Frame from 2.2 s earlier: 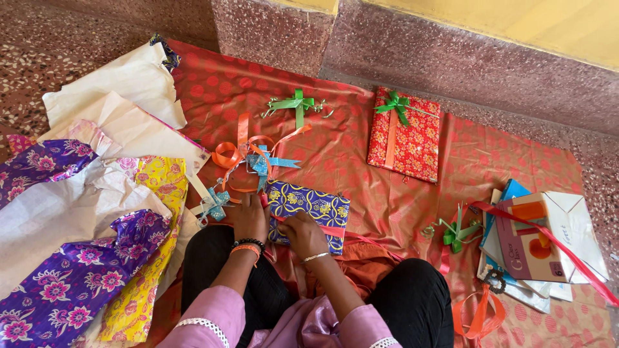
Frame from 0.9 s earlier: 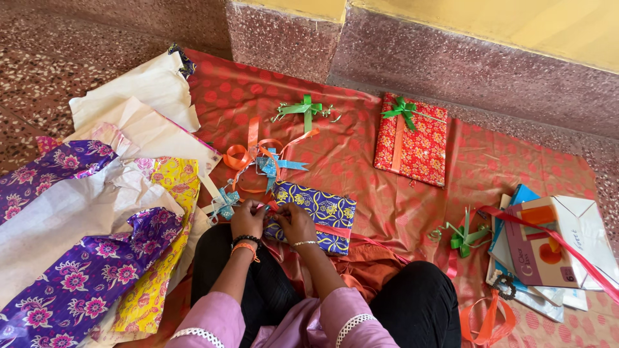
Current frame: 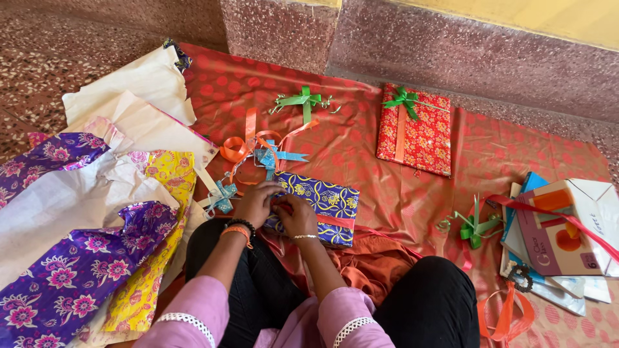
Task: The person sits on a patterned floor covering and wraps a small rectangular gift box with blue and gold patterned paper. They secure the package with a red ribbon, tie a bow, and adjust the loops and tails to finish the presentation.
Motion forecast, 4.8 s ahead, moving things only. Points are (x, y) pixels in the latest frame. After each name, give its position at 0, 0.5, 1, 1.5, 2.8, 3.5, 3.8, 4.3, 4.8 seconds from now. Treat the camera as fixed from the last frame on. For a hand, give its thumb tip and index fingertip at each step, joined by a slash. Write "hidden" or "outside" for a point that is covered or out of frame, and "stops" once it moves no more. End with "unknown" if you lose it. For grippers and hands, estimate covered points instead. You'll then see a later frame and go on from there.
left hand: (271, 196)/(282, 189) (268, 205)/(272, 196) (265, 202)/(267, 199) (266, 199)/(268, 199) stops

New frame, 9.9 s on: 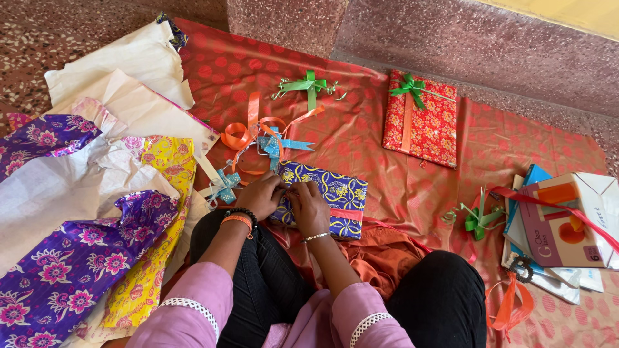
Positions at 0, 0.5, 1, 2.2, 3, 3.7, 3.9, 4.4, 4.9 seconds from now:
blue and gold wrapped gift box: (321, 199) (321, 199) (321, 199) (321, 199) (323, 197) (335, 187) (335, 189) (333, 183) (334, 190)
red ribbon: (337, 213) (336, 213) (337, 212) (334, 208) (323, 204) (335, 164) (335, 168) (333, 175) (333, 187)
left hand: (281, 191)/(282, 188) (280, 189)/(280, 186) (281, 190)/(280, 187) (277, 185)/(276, 178) (278, 179)/(274, 187) (274, 176)/(281, 169) (278, 175)/(285, 174) (286, 192)/(280, 168) (288, 190)/(287, 176)
right hand: (289, 192)/(293, 187) (289, 195)/(292, 191) (289, 195)/(294, 191) (296, 208)/(296, 201) (368, 198)/(378, 189) (396, 197)/(391, 194) (392, 195)/(387, 196) (379, 206)/(383, 193) (373, 201)/(375, 195)

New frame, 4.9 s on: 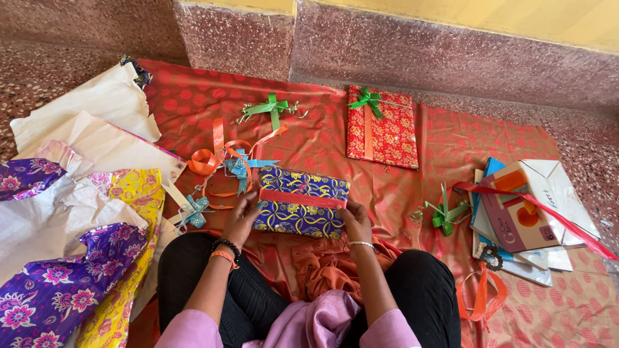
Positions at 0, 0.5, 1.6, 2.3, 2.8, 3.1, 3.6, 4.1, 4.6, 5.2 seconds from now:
blue and gold wrapped gift box: (302, 202) (307, 211) (307, 216) (305, 210) (302, 197) (298, 191) (299, 193) (297, 209) stops
red ribbon: (302, 199) (305, 209) (307, 205) (304, 209) (301, 217) (298, 186) (299, 199) (290, 212) (312, 212) (314, 214)
left hand: (259, 207)/(257, 194) (270, 212)/(256, 194) (260, 202)/(257, 185) (254, 201)/(256, 190) (236, 194)/(247, 189) (251, 199)/(247, 185) (259, 208)/(250, 186) (264, 217)/(255, 200) (264, 216)/(263, 208) (264, 214)/(263, 210)
right hand: (341, 208)/(344, 202) (346, 202)/(350, 200) (348, 203)/(345, 199) (345, 209)/(351, 191) (347, 208)/(351, 184) (337, 221)/(344, 181) (342, 212)/(349, 189) (315, 213)/(318, 199) (270, 217)/(272, 209) (269, 215)/(275, 210)

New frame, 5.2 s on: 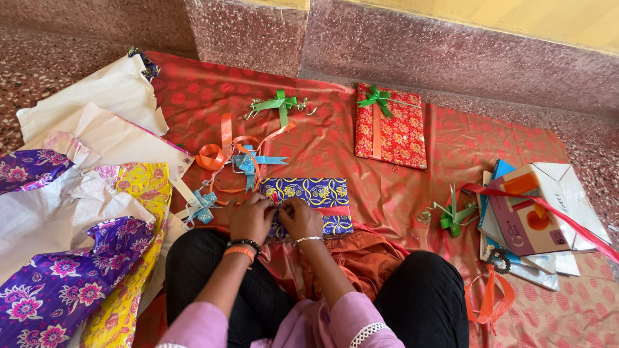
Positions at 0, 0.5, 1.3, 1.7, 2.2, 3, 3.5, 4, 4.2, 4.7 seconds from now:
left hand: (274, 209)/(273, 206) (273, 209)/(270, 205) (273, 210)/(273, 206) (275, 210)/(271, 206) (273, 209)/(270, 206) (274, 210)/(272, 207) (271, 209)/(270, 206) (273, 206)/(272, 203) (272, 206)/(272, 203) (273, 210)/(265, 196)
right hand: (280, 211)/(286, 206) (280, 209)/(284, 203) (280, 210)/(284, 204) (281, 211)/(284, 203) (280, 216)/(284, 206) (282, 213)/(284, 204) (284, 214)/(284, 210) (287, 215)/(287, 204) (284, 212)/(287, 205) (296, 205)/(295, 199)

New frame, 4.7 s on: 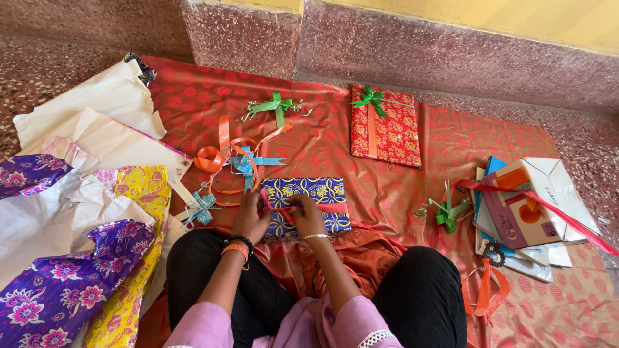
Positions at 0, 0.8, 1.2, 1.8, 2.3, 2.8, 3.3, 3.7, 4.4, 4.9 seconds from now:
red ribbon: (324, 207) (374, 200) (402, 190) (444, 110) (356, 37) (333, 151) (311, 192) (315, 192) (310, 195) (314, 198)
left hand: (269, 211)/(260, 197) (271, 215)/(254, 187) (267, 216)/(255, 191) (270, 179)/(251, 158) (302, 126)/(312, 126) (236, 166)/(235, 176) (237, 196)/(234, 204) (240, 198)/(239, 204) (242, 201)/(244, 202) (245, 200)/(243, 202)
right hand: (291, 205)/(290, 199) (400, 182)/(401, 178) (461, 165)/(463, 162) (567, 20)/(569, 20) outside (430, 122)/(423, 121) (404, 181)/(402, 176) (405, 194)/(411, 187) (350, 185)/(345, 189) (350, 190)/(347, 196)

